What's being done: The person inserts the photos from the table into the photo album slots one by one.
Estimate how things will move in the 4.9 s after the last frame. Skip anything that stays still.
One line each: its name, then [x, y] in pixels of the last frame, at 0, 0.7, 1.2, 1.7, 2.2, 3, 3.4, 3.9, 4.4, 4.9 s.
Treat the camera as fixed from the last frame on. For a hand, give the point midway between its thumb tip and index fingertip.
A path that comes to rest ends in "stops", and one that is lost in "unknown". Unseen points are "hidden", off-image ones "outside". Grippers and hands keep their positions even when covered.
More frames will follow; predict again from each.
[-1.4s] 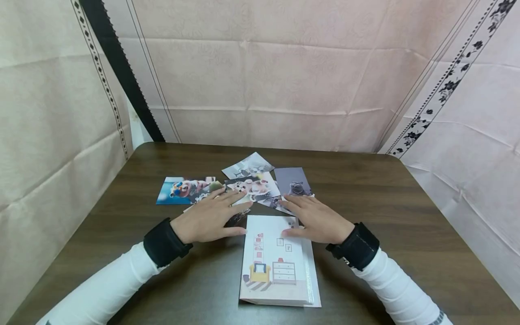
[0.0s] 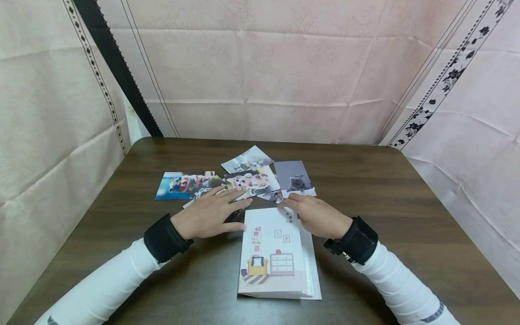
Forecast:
white photo album with illustrated cover: [278, 254] [276, 252] [274, 252] [273, 251] [273, 251] [266, 256] [258, 258] [248, 260] [246, 263] [246, 264]
left hand: [247, 215] [247, 215] [250, 215] [253, 210] [253, 197] [233, 194] [224, 205] [222, 213] [225, 222] [222, 227]
right hand: [284, 211] [281, 207] [278, 203] [272, 201] [266, 206] [270, 228] stops

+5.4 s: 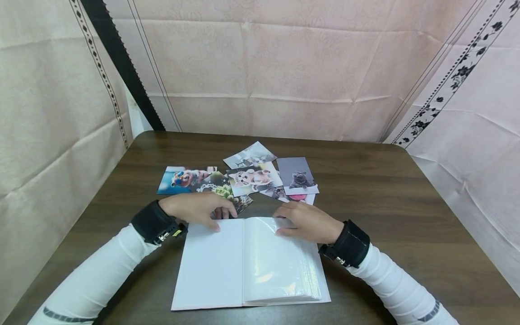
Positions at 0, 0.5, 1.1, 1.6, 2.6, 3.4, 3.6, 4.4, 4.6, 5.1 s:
left hand: [227, 224] [226, 220] [233, 215] [229, 191] [229, 174] [229, 176] [228, 176] [224, 169] [222, 167] [221, 166]

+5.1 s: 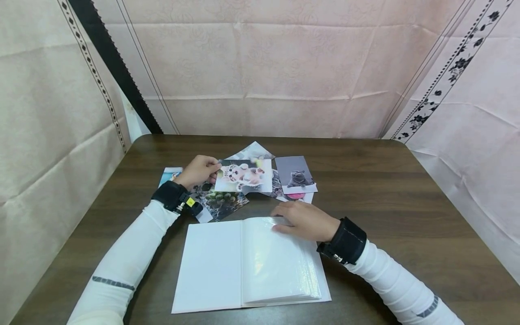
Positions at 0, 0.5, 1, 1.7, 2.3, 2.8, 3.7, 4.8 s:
photo of white kitten with raised paws: [244, 175] [244, 180] [248, 188] [255, 204] [256, 213] [265, 196] [272, 178] [262, 184]
left hand: [219, 167] [222, 169] [229, 169] [242, 176] [248, 180] [241, 180] [253, 225] [243, 196]
right hand: [271, 224] [276, 217] [286, 196] [270, 190] [265, 202] [275, 190] [285, 176] [277, 184]

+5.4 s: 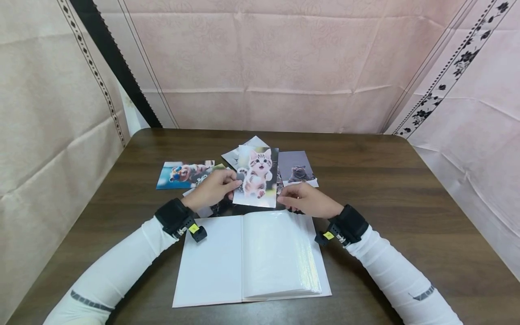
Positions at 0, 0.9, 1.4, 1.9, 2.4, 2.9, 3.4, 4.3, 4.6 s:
left hand: [238, 186] [236, 184] [237, 186] [237, 185] [237, 186] [236, 187] [238, 190] [244, 195] [244, 193]
right hand: [277, 203] [274, 213] [273, 213] [273, 210] [274, 208] [276, 207] [277, 207] [276, 193] [275, 195]

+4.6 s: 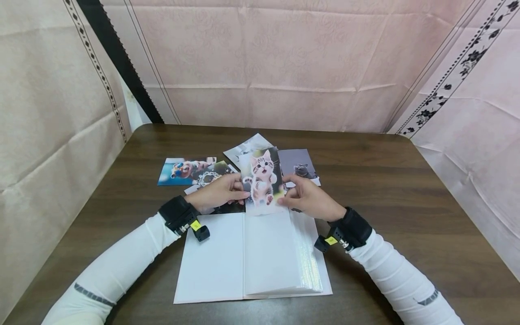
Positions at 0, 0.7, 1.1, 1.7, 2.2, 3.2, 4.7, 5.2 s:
photo of white kitten with raised paws: [263, 181] [263, 183] [263, 183] [263, 188] [263, 191] [264, 197] [264, 209] [265, 214]
left hand: [246, 191] [243, 169] [243, 170] [242, 171] [243, 173] [244, 175] [250, 183] [251, 186]

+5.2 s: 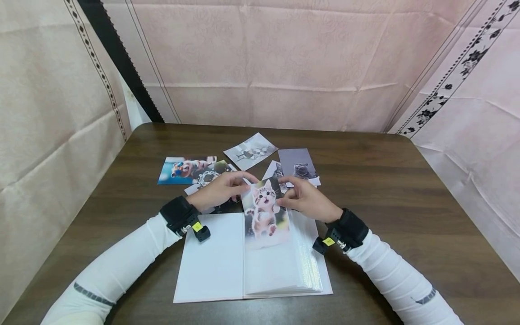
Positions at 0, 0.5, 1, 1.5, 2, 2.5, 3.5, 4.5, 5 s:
photo of white kitten with raised paws: [266, 213] [266, 218] [266, 223] [267, 229] [268, 233] [268, 237] [268, 244] stops
left hand: [252, 185] [252, 189] [253, 192] [254, 195] [255, 198] [257, 200] [257, 205] [258, 208] [259, 204]
right hand: [276, 192] [274, 191] [274, 194] [274, 196] [274, 197] [274, 200] [274, 203] [274, 201] [270, 197]

